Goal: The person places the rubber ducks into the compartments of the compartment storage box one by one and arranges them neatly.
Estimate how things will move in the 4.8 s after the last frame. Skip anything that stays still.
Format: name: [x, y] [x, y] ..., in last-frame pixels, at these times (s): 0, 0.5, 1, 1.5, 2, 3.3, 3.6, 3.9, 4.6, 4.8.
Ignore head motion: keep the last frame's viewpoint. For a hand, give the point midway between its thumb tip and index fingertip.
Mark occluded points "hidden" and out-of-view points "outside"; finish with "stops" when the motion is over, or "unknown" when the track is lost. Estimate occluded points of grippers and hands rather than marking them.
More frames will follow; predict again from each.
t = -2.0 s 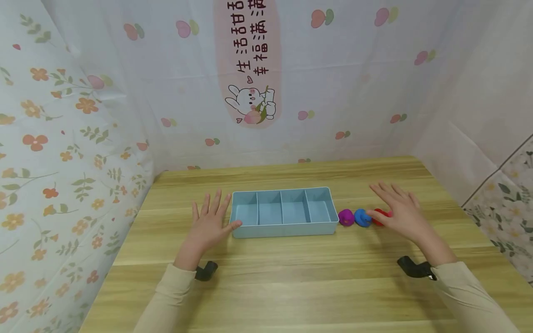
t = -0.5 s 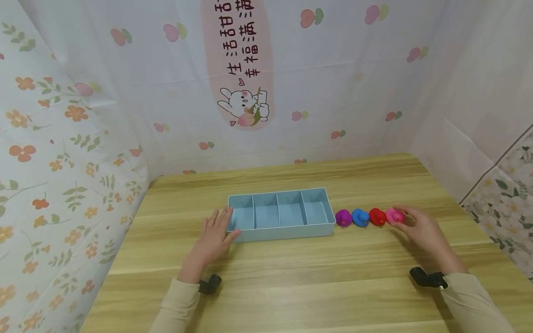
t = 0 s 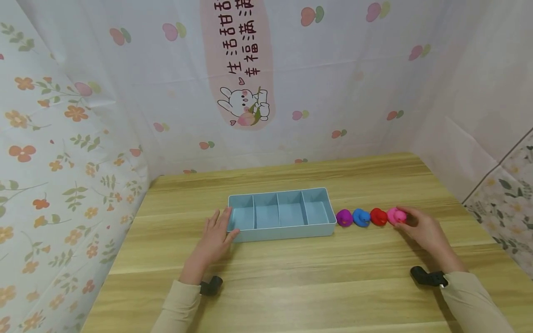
pink rubber duck: [396, 216] [397, 217] [398, 212] [384, 204] [362, 197] [321, 198] [313, 199] [303, 200] [282, 202] [273, 204]
right hand: [402, 217] [403, 217] [405, 212] [392, 205] [369, 198] [326, 198] [318, 199] [308, 200] [286, 203] [277, 205]

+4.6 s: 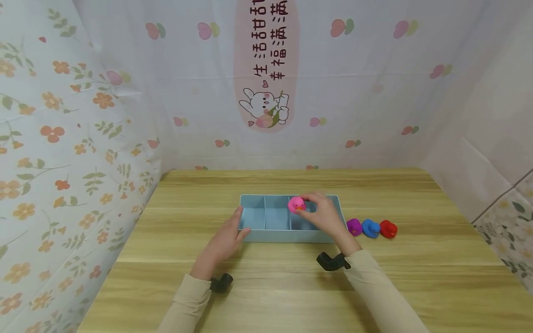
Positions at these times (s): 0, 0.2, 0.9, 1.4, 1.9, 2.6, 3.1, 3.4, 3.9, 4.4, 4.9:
pink rubber duck: [297, 205] [288, 206] [263, 206] [254, 209] [252, 216] stops
right hand: [300, 206] [291, 208] [265, 209] [254, 211] [256, 217] [252, 219] [254, 214] [260, 208] [276, 203] [292, 203] [311, 204]

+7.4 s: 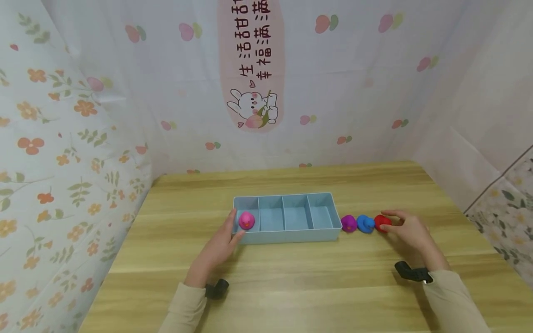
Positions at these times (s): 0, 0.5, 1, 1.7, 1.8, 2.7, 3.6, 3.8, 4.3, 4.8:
red rubber duck: [383, 222] [383, 222] [384, 222] [377, 213] [375, 211] [351, 202] [322, 204] [315, 205] [301, 207] [286, 207]
right hand: [384, 219] [385, 224] [387, 222] [381, 213] [379, 211] [356, 202] [324, 205] [318, 206] [304, 208] [290, 208]

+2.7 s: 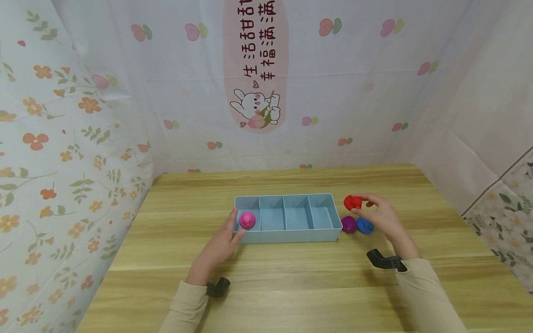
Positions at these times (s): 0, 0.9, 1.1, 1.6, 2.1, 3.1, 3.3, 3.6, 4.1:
red rubber duck: [352, 203] [323, 204] [317, 205] [303, 206] [288, 206] [272, 212] [271, 214] [270, 217] [269, 218]
right hand: [357, 203] [326, 205] [319, 206] [306, 208] [291, 208] [273, 214] [273, 217] stops

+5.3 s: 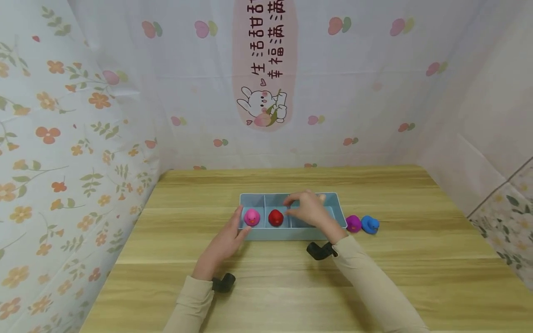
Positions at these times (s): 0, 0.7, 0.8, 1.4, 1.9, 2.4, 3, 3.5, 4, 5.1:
blue rubber duck: [370, 225] [370, 225] [370, 225] [370, 225] [370, 225] [370, 225] [371, 223] [370, 223] [373, 216] [342, 202]
right hand: [287, 209] [313, 207] [317, 208] [346, 209] [362, 213] [372, 218] [373, 225] [373, 224] [375, 216] [345, 203]

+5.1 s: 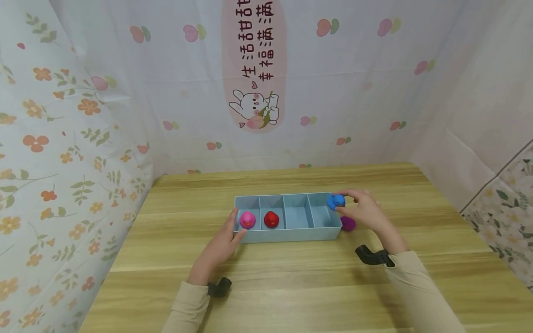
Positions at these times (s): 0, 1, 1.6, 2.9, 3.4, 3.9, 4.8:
blue rubber duck: [336, 202] [297, 211] [294, 217] stops
right hand: [339, 203] [299, 213] [296, 218] [299, 212] [322, 205] [342, 206] [348, 223]

